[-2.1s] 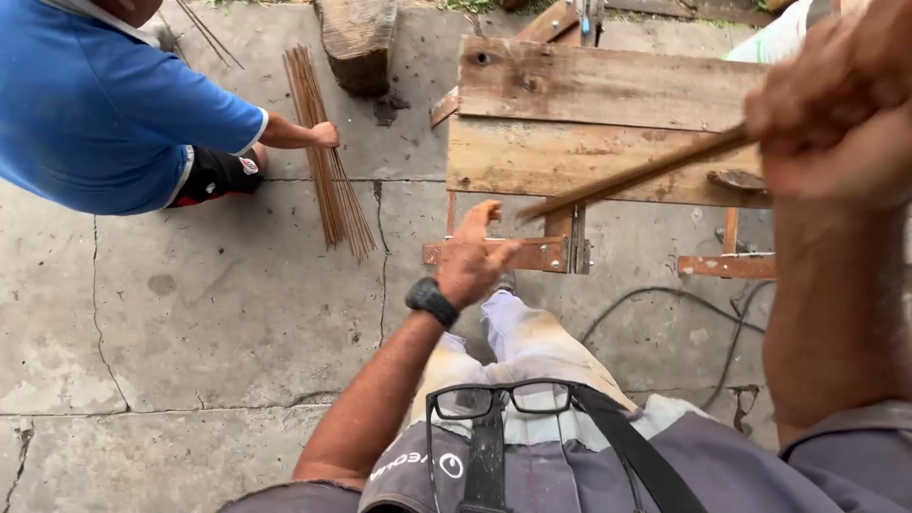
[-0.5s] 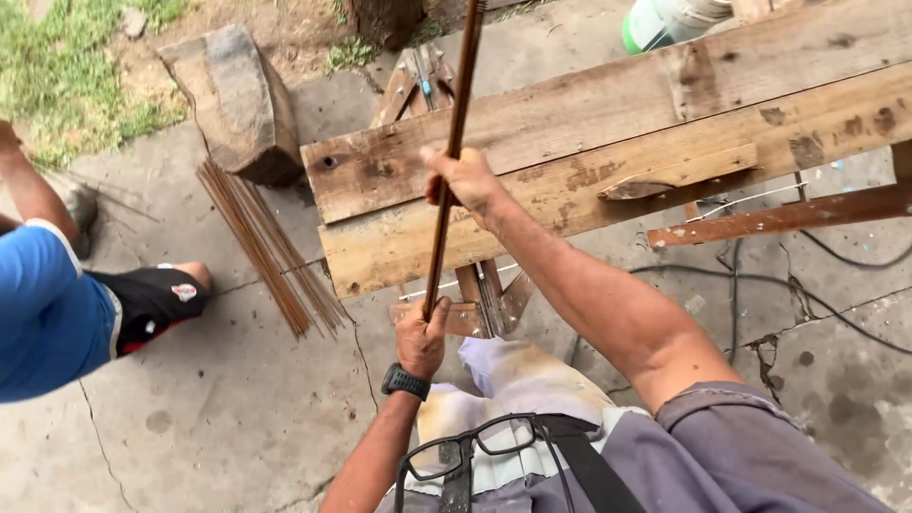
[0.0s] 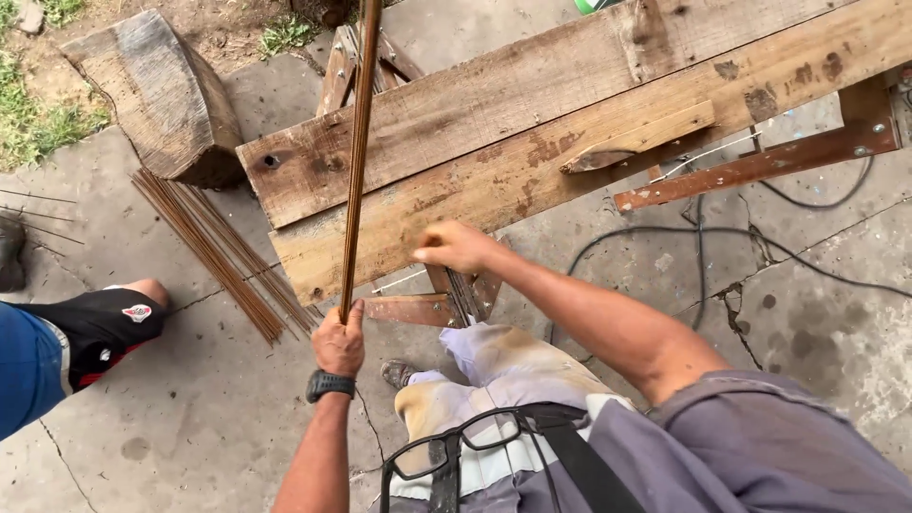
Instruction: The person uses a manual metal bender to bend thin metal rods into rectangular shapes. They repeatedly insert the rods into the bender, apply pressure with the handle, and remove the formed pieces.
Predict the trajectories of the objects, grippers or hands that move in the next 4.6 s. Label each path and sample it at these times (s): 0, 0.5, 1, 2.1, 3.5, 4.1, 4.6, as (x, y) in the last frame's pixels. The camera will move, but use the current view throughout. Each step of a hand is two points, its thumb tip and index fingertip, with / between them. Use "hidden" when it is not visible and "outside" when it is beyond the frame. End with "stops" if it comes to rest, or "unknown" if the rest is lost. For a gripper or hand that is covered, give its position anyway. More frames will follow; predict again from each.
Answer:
bundle of thin rusty metal rods: (359, 143) (396, 152) (393, 166) (395, 163) (432, 157) stops
single thin rusty metal rod: hidden hidden hidden hidden (523, 214) (630, 171) (623, 154)
left hand: (360, 301)/(353, 316) (347, 275)/(326, 291) (332, 277)/(306, 277) (315, 251)/(306, 255) (441, 245)/(420, 258) (507, 206)/(485, 216) (496, 206)/(482, 205)
right hand: (418, 259)/(420, 256) (542, 305)/(547, 298) (550, 301)/(553, 295) (572, 364)/(575, 357) (763, 138)/(754, 130) (776, 119)/(781, 119) (744, 105)/(752, 103)

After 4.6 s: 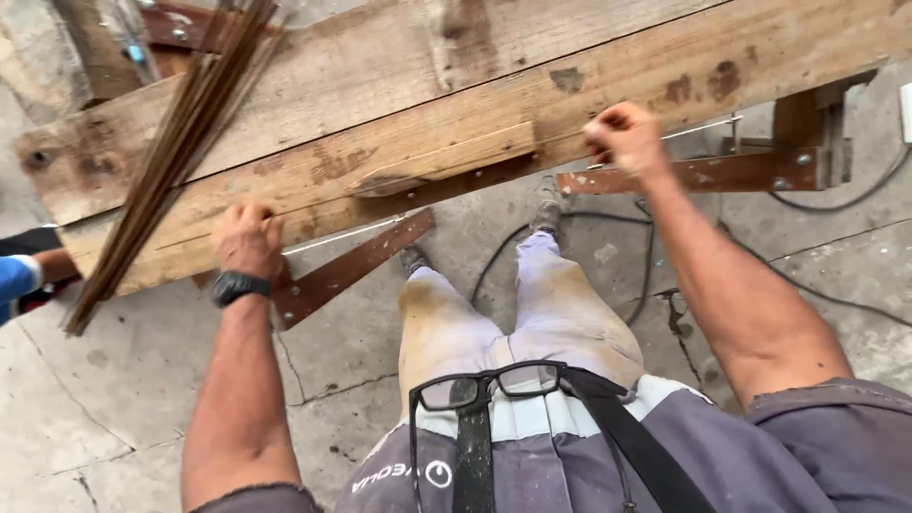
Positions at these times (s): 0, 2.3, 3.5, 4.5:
single thin rusty metal rod: (428, 174) (362, 208) (370, 209) (369, 212)
long-handled steel pincers: hidden outside (627, 142) (622, 162)
left hand: (284, 219)/(269, 216) (352, 209)/(335, 211) stops
right hand: (585, 127)/(596, 125) (875, 18)/(872, 20) (668, 157)/(646, 159) (645, 163)/(651, 186)

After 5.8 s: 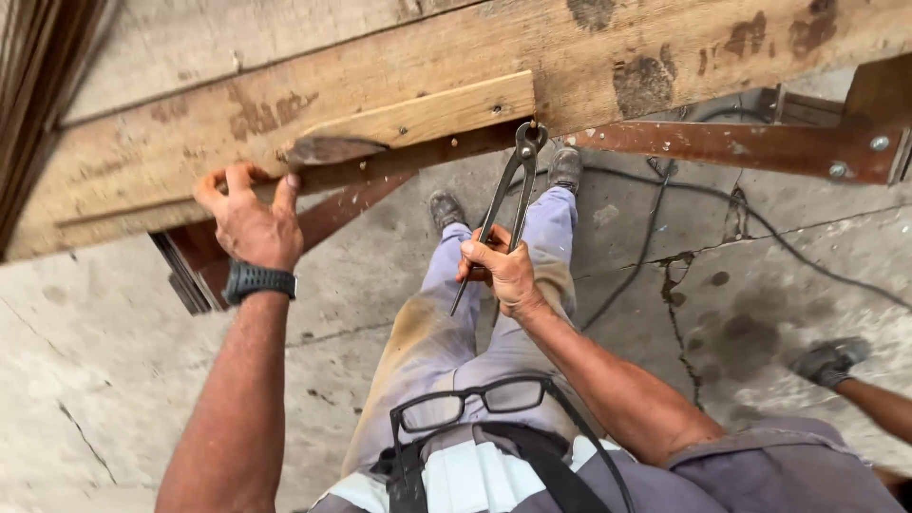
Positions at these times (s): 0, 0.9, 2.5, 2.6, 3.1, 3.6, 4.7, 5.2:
single thin rusty metal rod: (302, 171) (326, 157) (631, 236) (629, 216) (618, 114) (634, 101) (618, 102) (596, 132)
long-handled steel pincers: (506, 202) (592, 215) (671, 200) (703, 196) (693, 53) (682, 43) (656, 141) (614, 183)
left hand: (289, 176)/(265, 179) (287, 171)/(275, 163) unknown
right hand: (460, 244)/(470, 243) (583, 249)/(557, 240) (703, 247)/(700, 217) (740, 266)/(708, 206) (727, 91)/(733, 95) (712, 73)/(734, 61) (706, 154)/(686, 174) (634, 253)/(640, 240)

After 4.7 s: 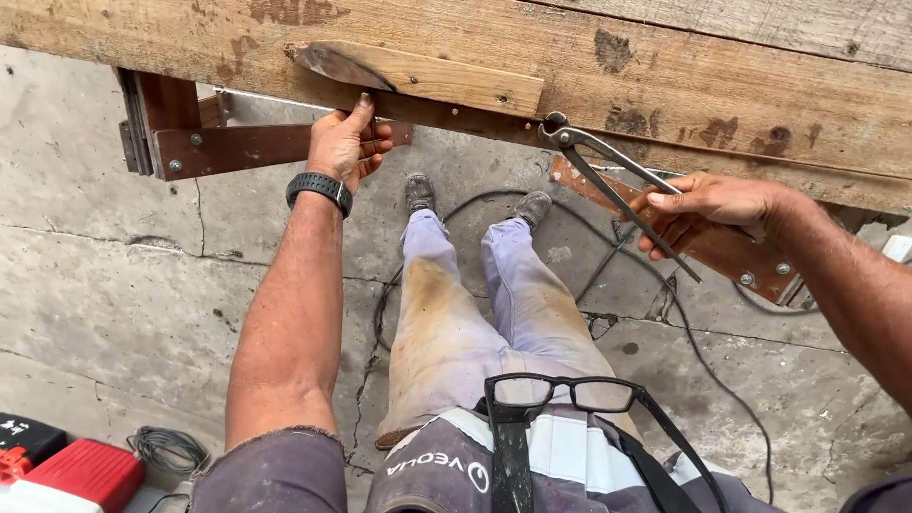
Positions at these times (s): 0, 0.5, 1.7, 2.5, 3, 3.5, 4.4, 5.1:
single thin rusty metal rod: (598, 133) (572, 153) (514, 175) (523, 168) (369, 167) (193, 165) (534, 122) (536, 120)
long-handled steel pincers: (616, 178) (569, 202) (469, 186) (551, 241) (414, 195) (183, 118) (638, 64) (656, 65)
left hand: (368, 96)/(367, 119) (370, 93)/(369, 119) (371, 89)/(385, 128) (370, 93)/(387, 129) (223, 161)/(224, 155) (27, 217)/(68, 215) (437, 160)/(446, 194) (448, 157)/(455, 191)
right hand: (649, 203)/(629, 218) (563, 269)/(572, 261) (411, 203)/(410, 207) (508, 261)/(510, 265) (429, 232)/(434, 232) (253, 197)/(270, 182) (613, 134)/(629, 136) (616, 128)/(638, 126)

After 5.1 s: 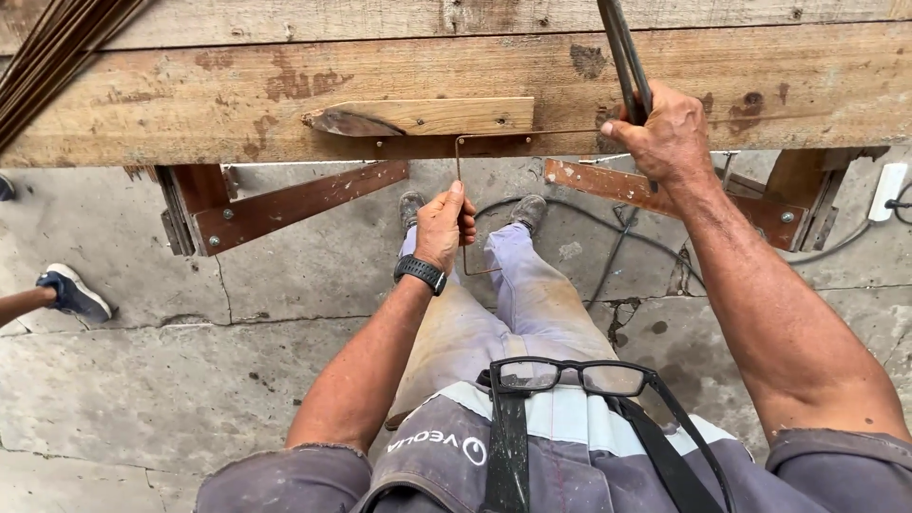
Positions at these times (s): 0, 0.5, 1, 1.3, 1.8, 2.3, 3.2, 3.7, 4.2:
single thin rusty metal rod: (530, 134) (528, 136) (528, 138) (529, 138) (512, 146) (508, 145) stops
long-handled steel pincers: (627, 64) (641, 64) (657, 93) (630, 182) (609, 177) (596, 189) (493, 210) (485, 205) (492, 208)
left hand: (457, 182)/(469, 212) (454, 176)/(468, 202) (457, 144)/(474, 158) (457, 143)/(462, 157) (457, 144)/(463, 157) (455, 144)/(464, 156) (461, 137)/(480, 166) (456, 140)/(471, 172) (462, 139)/(478, 174)
right hand: (603, 125)/(623, 119) (612, 123)/(638, 118) (658, 141)/(656, 155) (655, 205)/(629, 202) (643, 191)/(624, 204) (626, 254)/(639, 251) (442, 260)/(441, 260) (427, 245)/(426, 245) (446, 258)/(436, 243)

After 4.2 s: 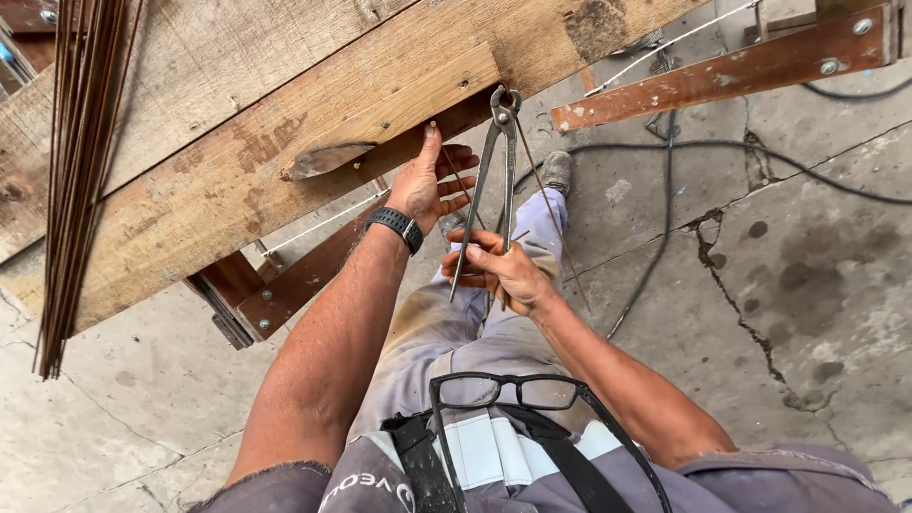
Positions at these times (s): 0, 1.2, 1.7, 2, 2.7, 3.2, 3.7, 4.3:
single thin rusty metal rod: (477, 103) (466, 163) (414, 137) (426, 128) (429, 131) (427, 137) (431, 134) (428, 128)
long-handled steel pincers: (493, 178) (584, 115) (489, 16) (503, 20) (610, 91) (608, 76) (582, 137) (500, 179)
left hand: (431, 123)/(467, 152) (408, 191)/(405, 170) (343, 184)/(378, 206) (362, 172)/(390, 193) (356, 171)/(393, 187) stops
right hand: (467, 250)/(452, 239) (586, 205)/(603, 209) (517, 67)/(529, 52) (526, 68)/(546, 55) (672, 104)/(640, 124) (670, 69)/(674, 104) (625, 205)/(635, 204) (467, 257)/(471, 258)

